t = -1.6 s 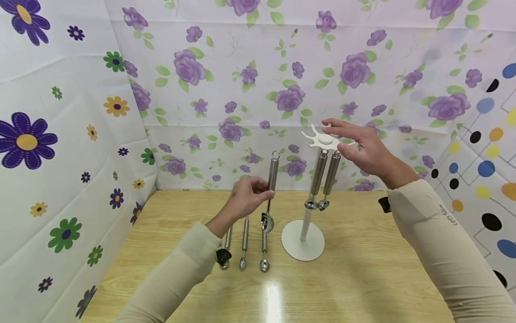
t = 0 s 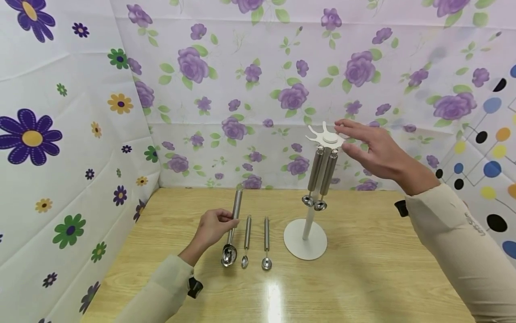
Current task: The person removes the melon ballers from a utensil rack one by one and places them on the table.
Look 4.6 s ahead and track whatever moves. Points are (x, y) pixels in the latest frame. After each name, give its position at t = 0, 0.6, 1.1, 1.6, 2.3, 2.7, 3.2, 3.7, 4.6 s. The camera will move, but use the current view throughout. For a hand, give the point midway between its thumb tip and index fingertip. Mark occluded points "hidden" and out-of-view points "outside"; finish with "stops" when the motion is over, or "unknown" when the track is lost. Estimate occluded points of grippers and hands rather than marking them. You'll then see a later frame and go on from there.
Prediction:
large steel scoop: (234, 225) (230, 229) (222, 232) (216, 234) (214, 240) (214, 242) (216, 243) (215, 243) (210, 252)
left hand: (234, 219) (228, 222) (222, 225) (217, 228) (215, 233) (216, 236) (217, 237) (216, 236) (236, 196)
right hand: (331, 136) (341, 137) (335, 132) (334, 134) (342, 136) (342, 138) (342, 139) (341, 139) (332, 135)

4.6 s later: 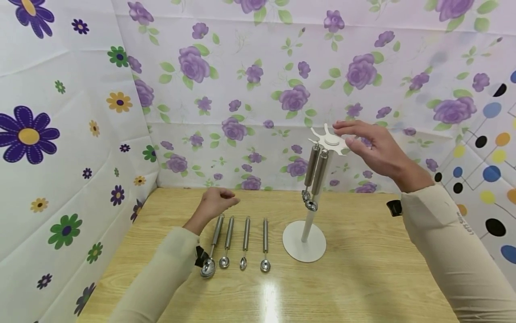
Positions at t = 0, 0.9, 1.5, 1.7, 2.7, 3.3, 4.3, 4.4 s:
steel melon baller: (310, 170) (310, 170) (310, 170) (311, 172) (301, 170) (279, 186) (246, 210) (242, 212)
left hand: (235, 197) (281, 175) (302, 171) (307, 173) (297, 175) (277, 188) (245, 208) (242, 210)

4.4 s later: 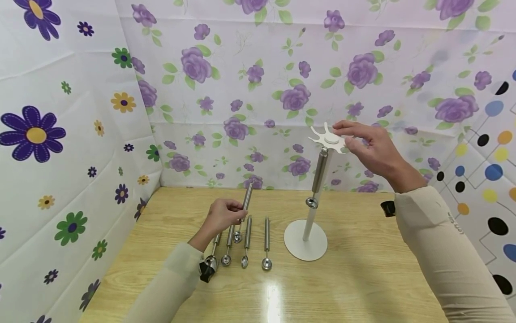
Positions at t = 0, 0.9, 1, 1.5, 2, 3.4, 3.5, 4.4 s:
steel melon baller: (244, 211) (215, 222) (213, 224) (203, 230) (202, 235) (204, 232) (211, 230) (211, 230)
left hand: (243, 208) (215, 220) (213, 221) (204, 227) (203, 234) (201, 233) (201, 230) (225, 208)

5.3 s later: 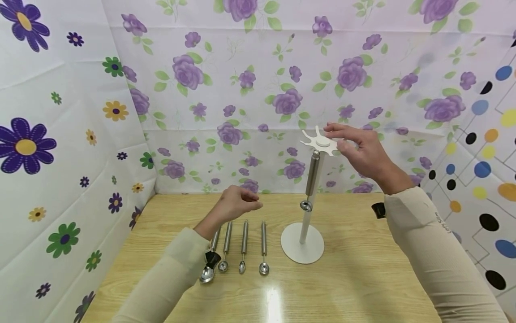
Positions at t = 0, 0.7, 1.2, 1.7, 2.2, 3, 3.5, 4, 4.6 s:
steel melon baller: (311, 179) (311, 179) (312, 182) (308, 183) (298, 181) (268, 200) (254, 208) (239, 214) (214, 216)
left hand: (258, 202) (293, 195) (309, 194) (305, 195) (295, 195) (265, 209) (252, 217) (237, 220) (213, 222)

